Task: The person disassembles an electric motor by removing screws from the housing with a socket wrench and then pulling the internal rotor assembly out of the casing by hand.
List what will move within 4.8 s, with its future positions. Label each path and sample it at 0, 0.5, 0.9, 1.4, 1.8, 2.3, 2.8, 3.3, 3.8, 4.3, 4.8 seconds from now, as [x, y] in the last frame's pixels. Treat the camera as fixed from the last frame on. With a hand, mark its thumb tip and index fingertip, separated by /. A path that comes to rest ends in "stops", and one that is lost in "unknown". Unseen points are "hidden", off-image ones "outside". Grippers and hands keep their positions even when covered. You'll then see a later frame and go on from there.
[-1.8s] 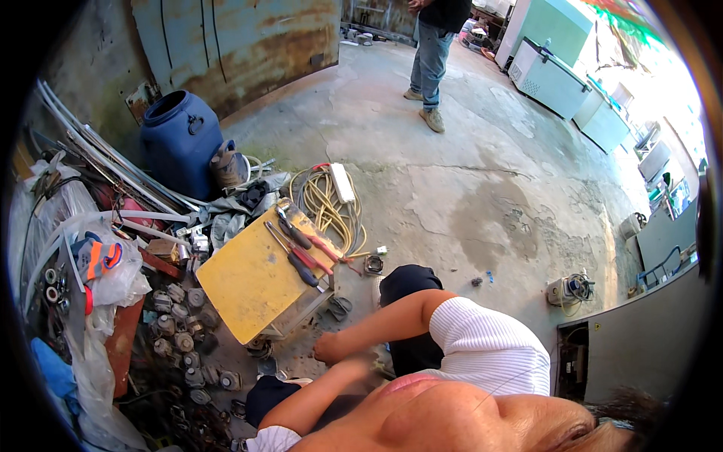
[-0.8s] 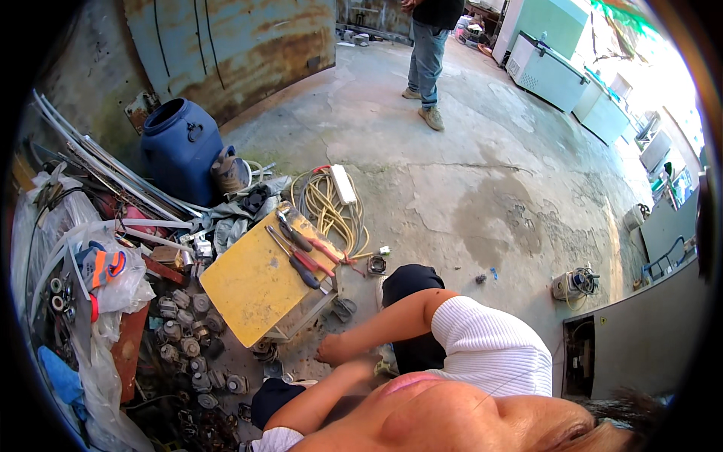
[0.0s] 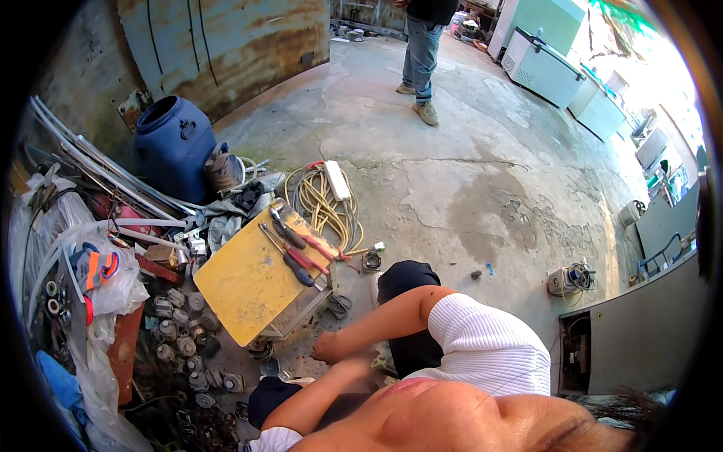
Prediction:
right hand: [328, 362]/[323, 355] [327, 361]/[322, 355] [326, 363]/[321, 356] [329, 354]/[321, 346] [338, 359]/[329, 352] [343, 355]/[337, 353] [342, 344]/[332, 342] [339, 346]/[327, 342] [350, 355]/[337, 355] [347, 351]/[334, 350] [349, 350]/[335, 348]

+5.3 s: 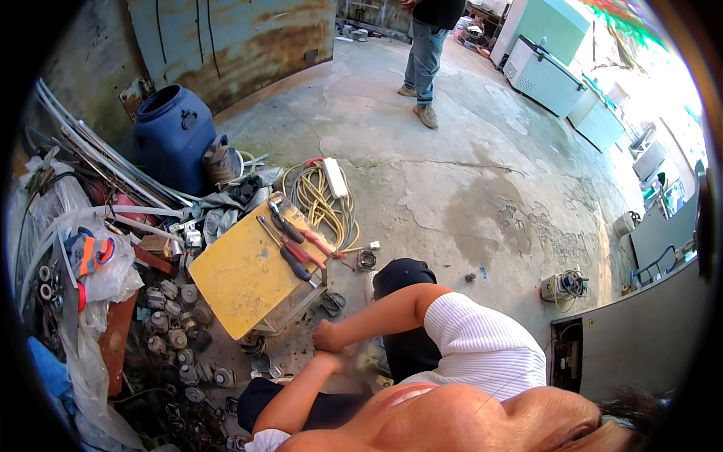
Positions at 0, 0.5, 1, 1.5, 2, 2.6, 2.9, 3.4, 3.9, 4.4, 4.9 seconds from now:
left hand: [345, 372]/[353, 347] [345, 372]/[353, 346] [344, 374]/[353, 347] [343, 374]/[353, 347] [344, 374]/[355, 346] [345, 372]/[356, 344] [345, 373]/[357, 344] [344, 373]/[356, 343] [334, 345]/[326, 336] [338, 361]/[329, 361] [354, 363]/[342, 356]
right hand: [339, 347]/[326, 345] [336, 347]/[326, 345] [333, 348]/[328, 347] [339, 349]/[330, 346] [339, 349]/[330, 346] [336, 349]/[331, 347] [343, 349]/[331, 346] [332, 348]/[332, 344] [360, 335]/[350, 332] [359, 273]/[345, 270] [399, 235]/[397, 217]

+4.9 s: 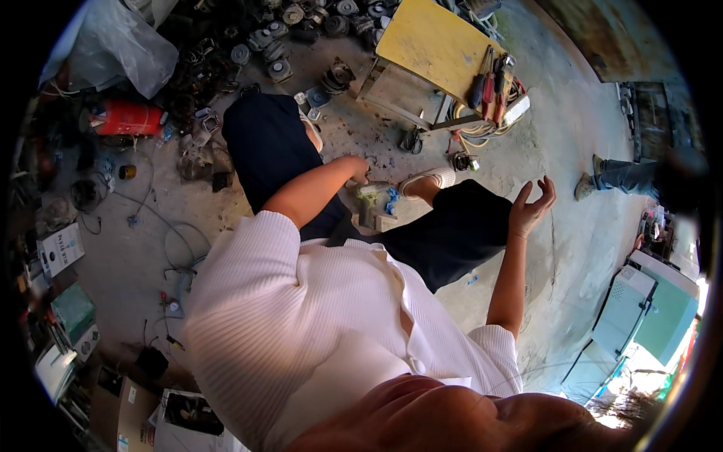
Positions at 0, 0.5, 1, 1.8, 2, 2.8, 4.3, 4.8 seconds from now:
small grey electric motor: [279, 70] [279, 70] [279, 70] [280, 70] [281, 72] [283, 77] [427, 37] [423, 39]
left hand: [364, 185]/[363, 171] [368, 177]/[364, 167] [264, 50]/[255, 49] [286, 88]/[268, 73] [289, 90]/[270, 71] [289, 78]/[281, 86] [424, 58]/[412, 17] [404, 2]/outside
right hand: [530, 183]/[547, 178] [528, 188]/[544, 181] [528, 185]/[541, 180] [522, 168]/[529, 161] [518, 162]/[523, 157] [514, 154]/[516, 151] [514, 105]/[519, 102] [492, 75]/[502, 85]

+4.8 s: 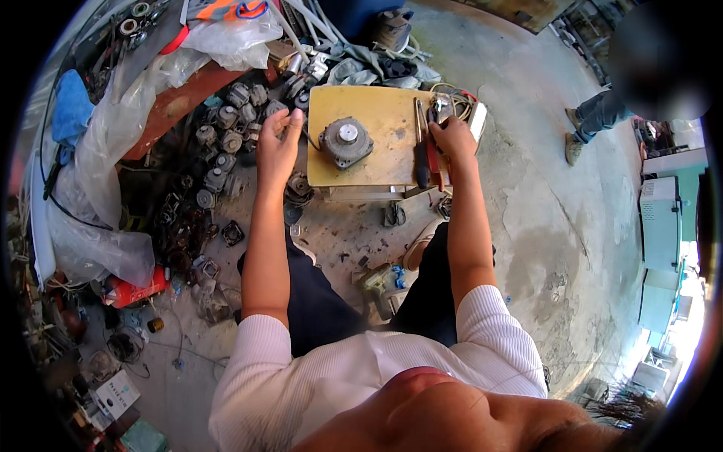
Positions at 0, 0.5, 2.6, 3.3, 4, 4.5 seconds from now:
ratchet socket wrench with dark handle: [435, 122] [454, 99] [399, 137] [393, 147] [367, 164] [364, 169]
left hand: [307, 117]/[291, 111] [320, 131]/[310, 146] [356, 148]/[325, 111] [358, 146]/[337, 113] [360, 147]/[334, 115] [356, 151]/[331, 120]
right hand: [433, 125]/[447, 126] [445, 109]/[439, 113] [406, 129]/[393, 132] [397, 134]/[384, 144] [364, 162]/[359, 151] [356, 178]/[373, 146]

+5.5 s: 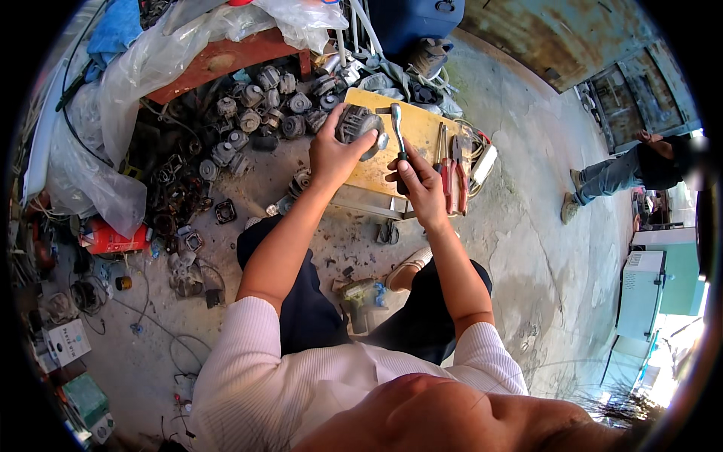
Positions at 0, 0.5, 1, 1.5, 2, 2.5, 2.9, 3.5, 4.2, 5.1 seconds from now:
small grey electric motor: [359, 129] [354, 119] [350, 116] [349, 117] [348, 119] [356, 135] [363, 150] [373, 140] [363, 123] [351, 123]
ratchet socket wrench with dark handle: [400, 147] [392, 151] [381, 150] [374, 153] [374, 150] [403, 147] [424, 156] [436, 134] [380, 149] [376, 139]
left hand: [373, 134]/[348, 107] [368, 130]/[342, 95] [362, 125]/[342, 90] unknown
right hand: [399, 163]/[402, 141] [396, 162]/[394, 141] [378, 166]/[385, 136] [375, 168]/[377, 141] [362, 180]/[382, 137] [404, 167]/[409, 149] [442, 158]/[438, 147] [441, 132]/[453, 115] [380, 172]/[372, 163] [379, 178]/[361, 164]

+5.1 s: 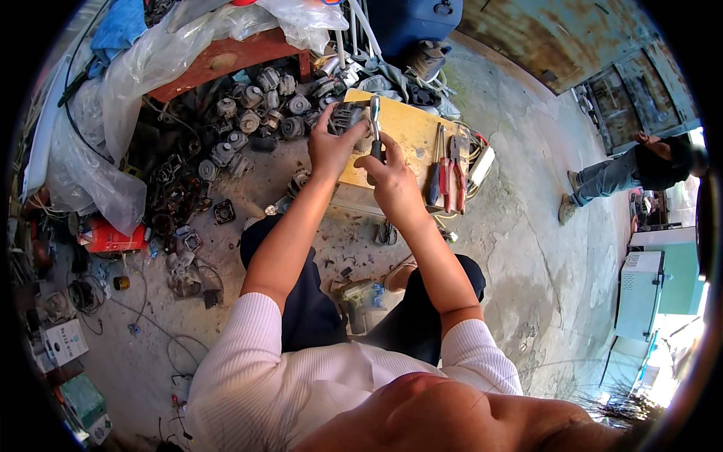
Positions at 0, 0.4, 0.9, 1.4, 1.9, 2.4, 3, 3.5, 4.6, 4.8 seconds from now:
small grey electric motor: [350, 123] [346, 119] [347, 121] [356, 131] [367, 154] [374, 156] [371, 140] [377, 147] stops
ratchet socket wrench with dark handle: [375, 138] [374, 142] [378, 134] [396, 137] [421, 153] [449, 143] [424, 152] [432, 147] stops
left hand: [363, 122]/[340, 105] [360, 123]/[333, 102] [360, 123]/[333, 101] [364, 130]/[354, 108] [366, 153]/[372, 127] [384, 162]/[374, 129] [383, 151]/[364, 118] [387, 158]/[373, 123] stops
right hand: [378, 177]/[360, 162] [366, 176]/[359, 149] [372, 159]/[387, 126] [403, 149]/[395, 136] [435, 153]/[428, 144] [460, 136]/[469, 122] [423, 169]/[418, 160] [408, 158]/[404, 142] [399, 146]/[398, 145] [398, 144]/[400, 142]

